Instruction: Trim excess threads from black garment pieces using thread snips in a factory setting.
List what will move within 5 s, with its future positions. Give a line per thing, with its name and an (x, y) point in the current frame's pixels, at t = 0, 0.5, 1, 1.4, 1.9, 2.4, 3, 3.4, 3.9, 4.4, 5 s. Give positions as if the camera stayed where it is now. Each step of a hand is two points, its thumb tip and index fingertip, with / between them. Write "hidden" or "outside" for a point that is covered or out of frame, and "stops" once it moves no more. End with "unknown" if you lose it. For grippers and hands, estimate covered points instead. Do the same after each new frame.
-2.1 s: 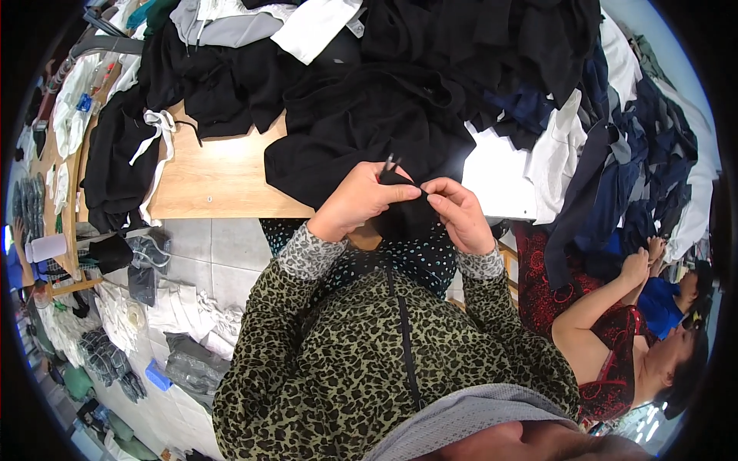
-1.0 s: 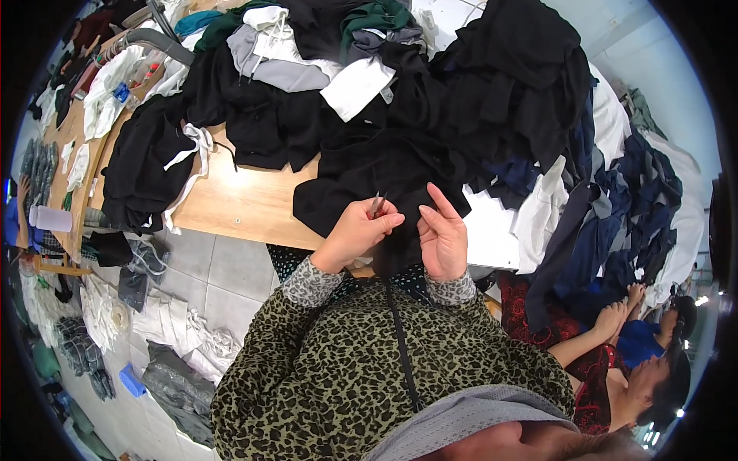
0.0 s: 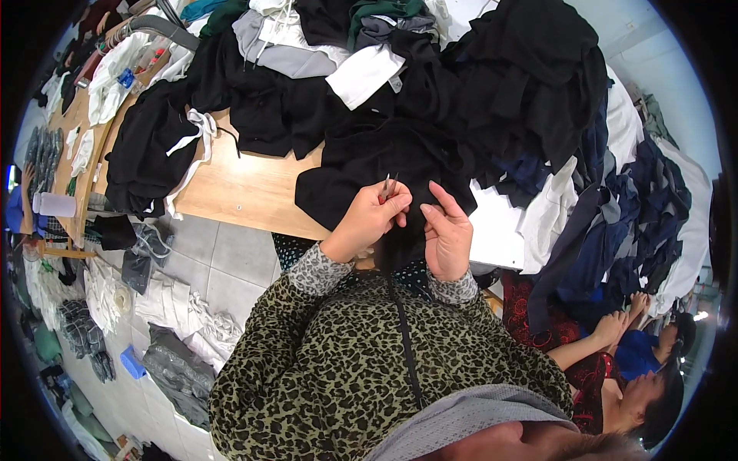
metal thread snips: (387, 190) (385, 203) (381, 188) (388, 191) (379, 185) (391, 188) (391, 187) (396, 213) (401, 225) stops
left hand: (410, 194)/(409, 200) (409, 203)/(407, 205) (404, 195)/(402, 204) (406, 194)/(404, 195) (400, 189)/(400, 197) (401, 192)/(392, 194) (400, 203)/(394, 185) (397, 234)/(394, 211) (403, 239)/(397, 218) (404, 241)/(400, 226) (406, 237)/(404, 228)
right hand: (424, 207)/(431, 184) (423, 208)/(429, 183) (418, 210)/(426, 185) (413, 213)/(422, 185) (411, 212)/(419, 184) (414, 207)/(424, 175) (420, 204)/(413, 202) (421, 204)/(415, 206) (417, 210)/(411, 214) stops

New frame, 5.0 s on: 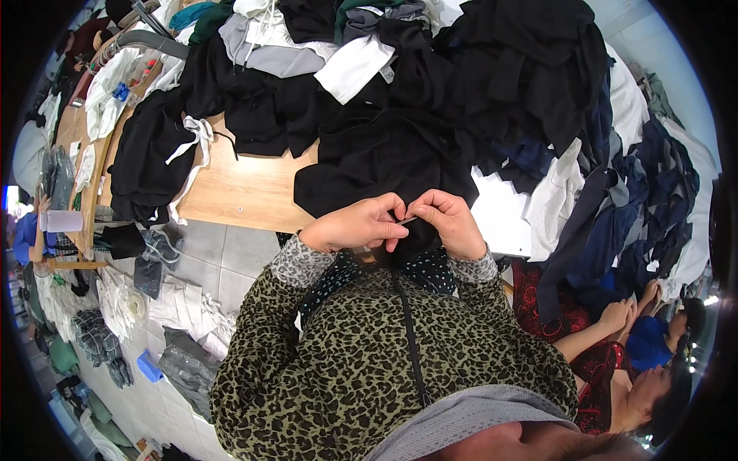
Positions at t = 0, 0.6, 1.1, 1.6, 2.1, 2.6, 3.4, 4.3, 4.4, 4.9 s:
metal thread snips: (402, 221) (385, 185) (378, 181) (314, 146) (295, 159) (297, 209) (291, 224) (168, 171) (234, 155) (274, 140)
plain black garment: (385, 165) (388, 164) (388, 164) (395, 172) (395, 177) (393, 178) (393, 183) (421, 251) (431, 251) (608, 207)
left hand: (405, 232)/(403, 223) (410, 205)/(411, 191) (405, 198)/(406, 185) (328, 142)/(328, 135) (309, 155)/(310, 149) (317, 209)/(310, 192) (310, 224)/(306, 221) (190, 160)/(191, 157) (274, 170)/(279, 158) (286, 134)/(283, 131)
right hand: (417, 206)/(412, 211) (448, 187)/(440, 185) (438, 203)/(437, 177) (460, 219)/(459, 193) (508, 217)/(526, 209) (428, 217)/(435, 204) (472, 240)/(486, 224) (570, 257)/(567, 221) (503, 270)/(506, 185) (557, 57)/(542, 32)

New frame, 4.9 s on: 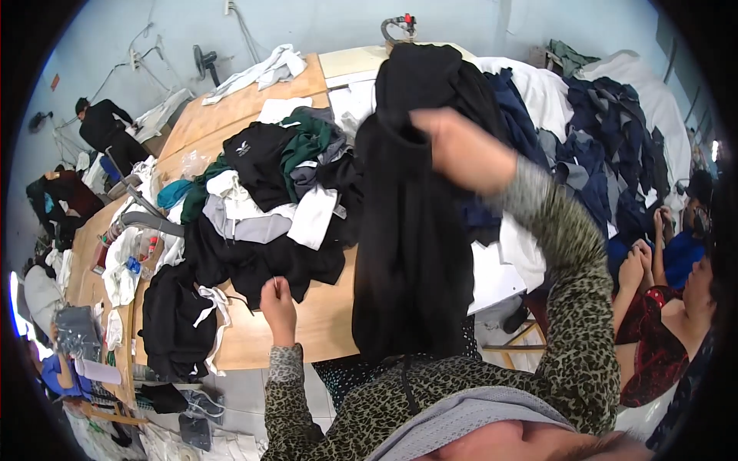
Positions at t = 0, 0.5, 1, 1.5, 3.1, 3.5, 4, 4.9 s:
metal thread snips: (278, 289) (308, 325) (308, 324) (311, 323) (346, 311) (345, 312) (346, 304) (320, 317)
plain black garment: (409, 248) (379, 145) (363, 95) (363, 95) (363, 95) (363, 95) hidden hidden
large black garment: hidden hidden hidden hidden (396, 176) (491, 176) (449, 111) (419, 170)
left hand: (285, 282)/(282, 281) (307, 321)/(303, 320) (309, 323)/(302, 320) (310, 322)/(305, 320) (344, 310)/(336, 300) (343, 312)/(336, 300) (345, 304)/(340, 292) (331, 312)/(320, 299)

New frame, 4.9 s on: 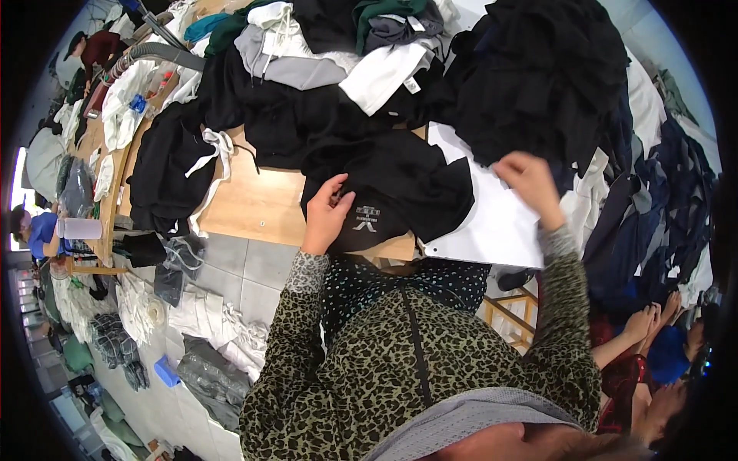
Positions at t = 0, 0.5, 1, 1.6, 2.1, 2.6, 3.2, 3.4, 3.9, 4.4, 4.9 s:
metal thread snips: (337, 197) (331, 204) (356, 206) hidden hidden (243, 174) (218, 200) (283, 197) (395, 238) (391, 239) (400, 244)
black garment with white tag: (172, 165) (172, 165) (172, 165) (166, 167) (176, 170) (181, 177) (187, 170) stops
left hand: (351, 195)/(343, 175) (352, 202)/(346, 197) (370, 207)/(360, 215) (197, 187)/(188, 198) (244, 152)/(239, 151) (247, 177)/(242, 173) (226, 194)/(219, 185) (294, 196)/(291, 189) (409, 241)/(408, 232) (405, 240)/(406, 235) (414, 242)/(418, 237)
right hand: (497, 168)/(503, 169) (449, 225)/(450, 231) (452, 215)/(451, 221) (455, 214)/(455, 220) (457, 215)/(457, 221) (455, 215)/(457, 220) (455, 218)/(455, 222) (454, 219)/(455, 222) (443, 225)/(439, 233) (465, 225)/(465, 229) (460, 231)/(452, 228)

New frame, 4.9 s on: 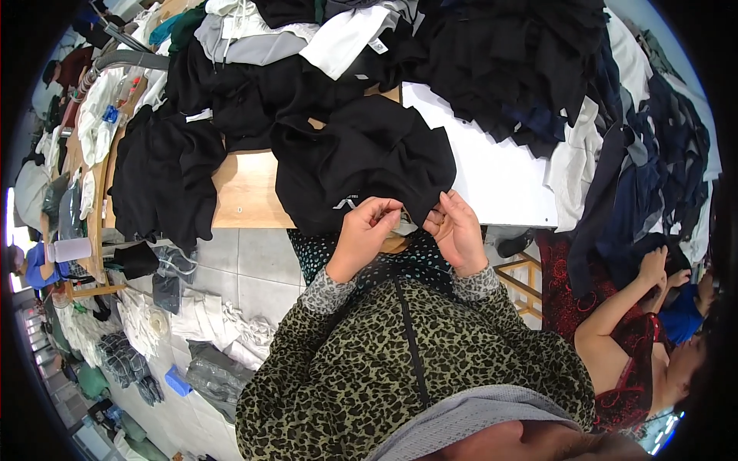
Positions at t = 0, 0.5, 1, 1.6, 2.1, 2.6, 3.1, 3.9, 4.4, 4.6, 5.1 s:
metal thread snips: (382, 216) (391, 219) (388, 204) (374, 194) (372, 197) (379, 196) (384, 212) (397, 213) (394, 215) (399, 218) (398, 220)
left hand: (396, 211)/(401, 205) (408, 215)/(403, 203) (404, 205)/(405, 209) (393, 196)/(398, 202) (393, 197)/(396, 201) (396, 199)/(397, 199) (404, 213)/(396, 195) (412, 207)/(410, 207) (399, 227)/(389, 202) (403, 228)/(394, 207) (401, 232)/(394, 212)
right hand: (447, 194)/(438, 192) (425, 210)/(436, 183) (425, 212)/(444, 169) (427, 203)/(421, 185) (431, 202)/(428, 180) (432, 203)/(433, 181) (429, 203)/(429, 180) (417, 215)/(411, 197) (427, 195)/(419, 198) stops

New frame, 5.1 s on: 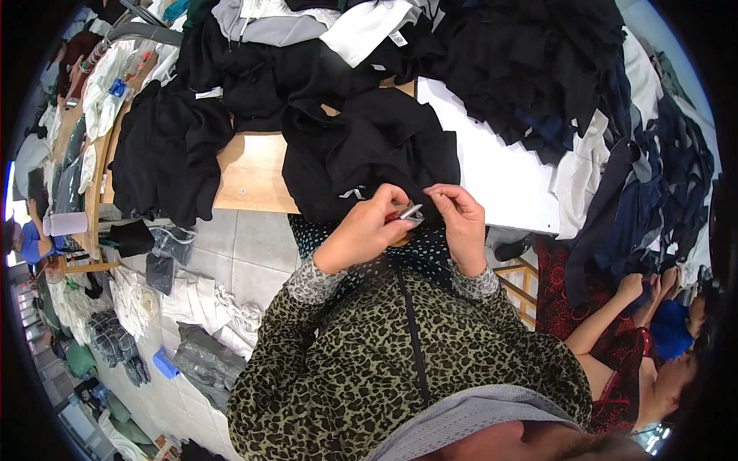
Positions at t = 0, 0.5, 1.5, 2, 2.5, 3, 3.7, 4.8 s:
metal thread snips: (406, 213) (416, 194) (349, 196) (353, 197) (353, 195) (409, 212) (365, 190) (333, 171)
left hand: (408, 225)/(402, 204) (424, 211)/(415, 182) (361, 179)/(360, 165) (365, 183)/(363, 169) (379, 191)/(362, 172) (412, 204)/(413, 197) (381, 183)/(382, 189) (350, 161)/(350, 169)
right hand: (437, 195)/(433, 192) (398, 249)/(397, 245) (469, 186)/(446, 178) (464, 189)/(443, 181) (443, 200)/(441, 182) (428, 209)/(434, 186) (418, 218)/(430, 187) (466, 167)/(452, 168)

